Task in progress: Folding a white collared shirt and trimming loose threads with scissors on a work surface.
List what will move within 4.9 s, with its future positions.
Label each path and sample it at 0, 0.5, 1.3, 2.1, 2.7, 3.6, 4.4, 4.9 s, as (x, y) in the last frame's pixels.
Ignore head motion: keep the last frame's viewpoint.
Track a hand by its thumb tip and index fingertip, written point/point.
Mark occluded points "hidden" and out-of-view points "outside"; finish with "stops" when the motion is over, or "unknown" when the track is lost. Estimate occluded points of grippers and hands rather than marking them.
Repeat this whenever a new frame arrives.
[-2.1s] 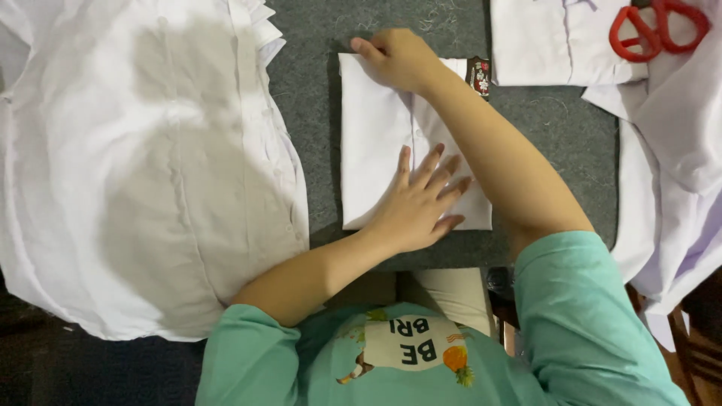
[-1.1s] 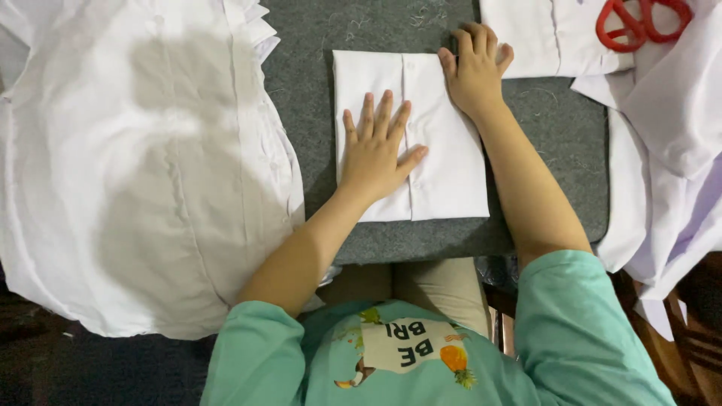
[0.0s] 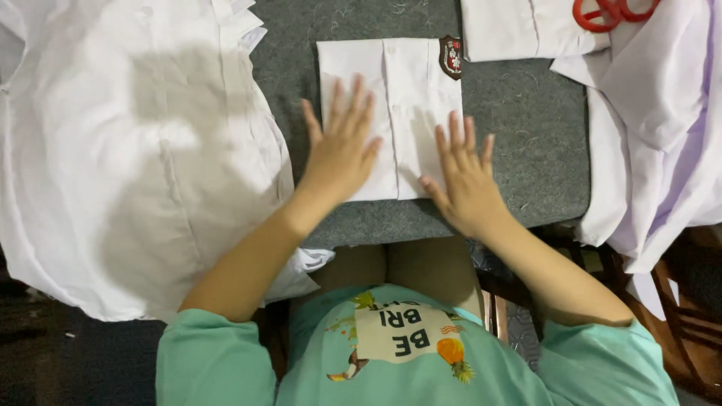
left hand: (385, 135)/(373, 88) (374, 214)/(349, 218) (438, 159)/(449, 122) (406, 102)/(384, 39) (415, 155)/(395, 79) (413, 162)/(395, 81) (395, 115)/(398, 91) (396, 124)/(398, 91)
right hand: (422, 174)/(443, 123) (447, 243)/(447, 248) (454, 16)/(434, 28) (433, 81)/(439, 86) (409, 125)/(423, 123) (417, 146)/(421, 144) (458, 67)/(476, 92) (450, 103)/(466, 108)

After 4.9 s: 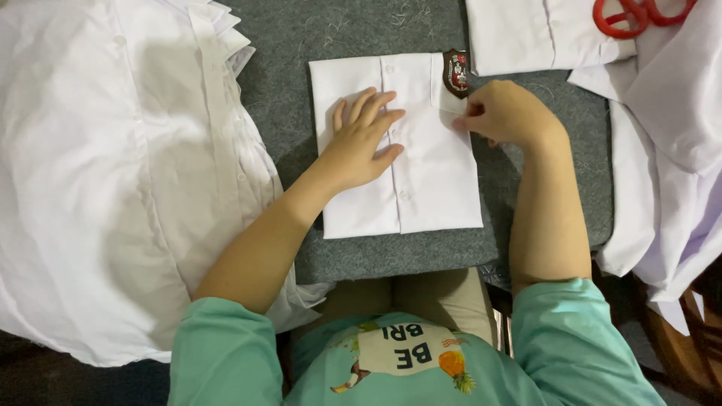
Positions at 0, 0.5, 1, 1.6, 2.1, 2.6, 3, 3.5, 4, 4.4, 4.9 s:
red-handled scissors: (642, 9) (642, 9) (642, 9) (642, 9) (642, 9) (688, 22) outside (482, 264) (432, 285) (429, 282) (428, 277)
left hand: (399, 152)/(401, 117) (384, 138)/(390, 103) (405, 183)/(403, 175) (399, 197)/(394, 198) (398, 189)/(394, 191) (401, 192)/(397, 195) (398, 192)/(393, 193) (398, 196)/(389, 190) stops
right hand: (459, 128)/(475, 133) (438, 132)/(453, 136) (460, 95)/(483, 108) (477, 75)/(482, 89) (616, 22)/(621, 3) unknown

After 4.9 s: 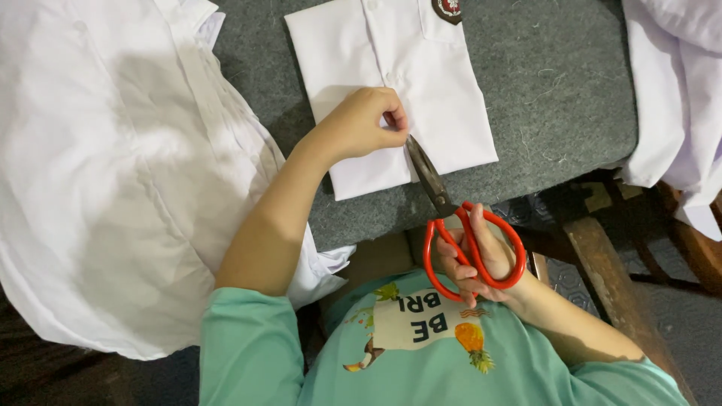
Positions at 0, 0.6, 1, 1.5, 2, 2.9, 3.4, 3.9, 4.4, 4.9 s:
red-handled scissors: (450, 215) (451, 214) (475, 211) (577, 128) (580, 77) stops
left hand: (410, 141)/(398, 135) (409, 141)/(399, 135) (409, 131)/(398, 127) (468, 208)/(448, 200) (361, 89)/(380, 66) (403, 156)/(409, 141) (400, 155)/(408, 129) (384, 89)/(358, 43) (333, 48)/(288, 15) (398, 89)/(363, 38)
right hand: (482, 205)/(448, 255) (475, 202)/(452, 252) (514, 203)/(455, 246) (557, 138)/(578, 164) (562, 100)/(601, 80) (460, 151)/(460, 144) (505, 148)/(494, 178) (399, 224)/(392, 180) (403, 140)/(388, 113) (378, 26)/outside

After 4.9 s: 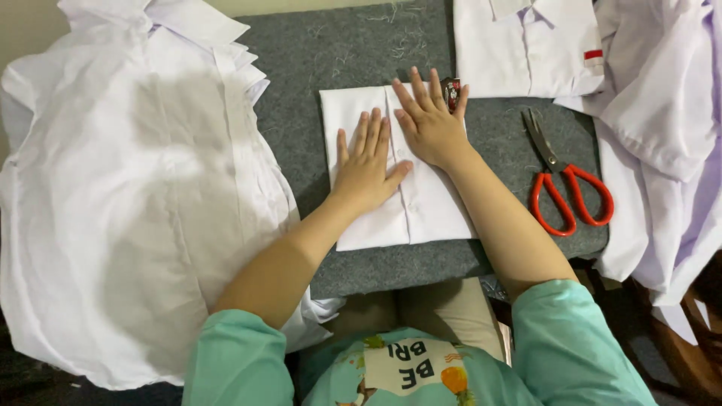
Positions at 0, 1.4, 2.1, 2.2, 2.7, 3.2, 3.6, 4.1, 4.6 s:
folded white collared shirt with badge: (397, 165) (398, 155) (396, 167) (396, 169) (393, 164) (394, 168) (407, 194) (407, 184) (406, 185)
left hand: (410, 161)/(385, 116) (326, 84)/(321, 71) (333, 239)/(342, 244) (332, 256)/(340, 253) (339, 238)/(331, 230) (336, 238)/(330, 234) (356, 273)/(353, 264) (315, 148)/(314, 147) (327, 163)/(322, 159)
right hand: (399, 110)/(395, 78) (465, 87)/(480, 76) (475, 212)/(474, 204) (487, 221)/(477, 209) (477, 217)/(481, 212) (477, 221)/(478, 213) (500, 242)/(495, 235) (463, 132)/(461, 132) (459, 133)/(458, 131)

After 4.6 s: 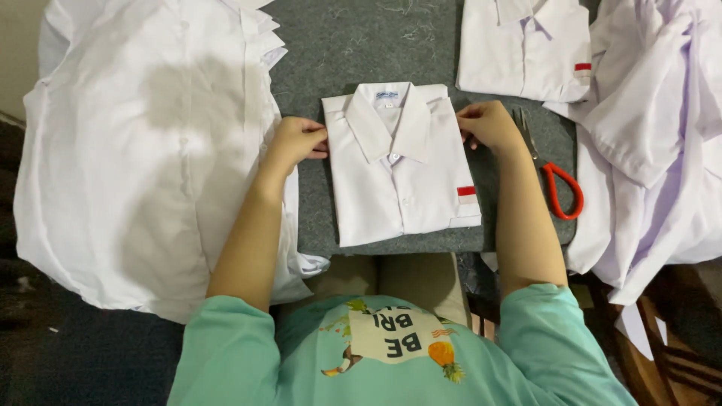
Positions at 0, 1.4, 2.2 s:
left hand: (330, 132)/(327, 131) (336, 124)/(330, 124) (338, 104)/(339, 102)
right hand: (454, 122)/(454, 121) (442, 110)/(452, 111) (446, 105)/(450, 102)

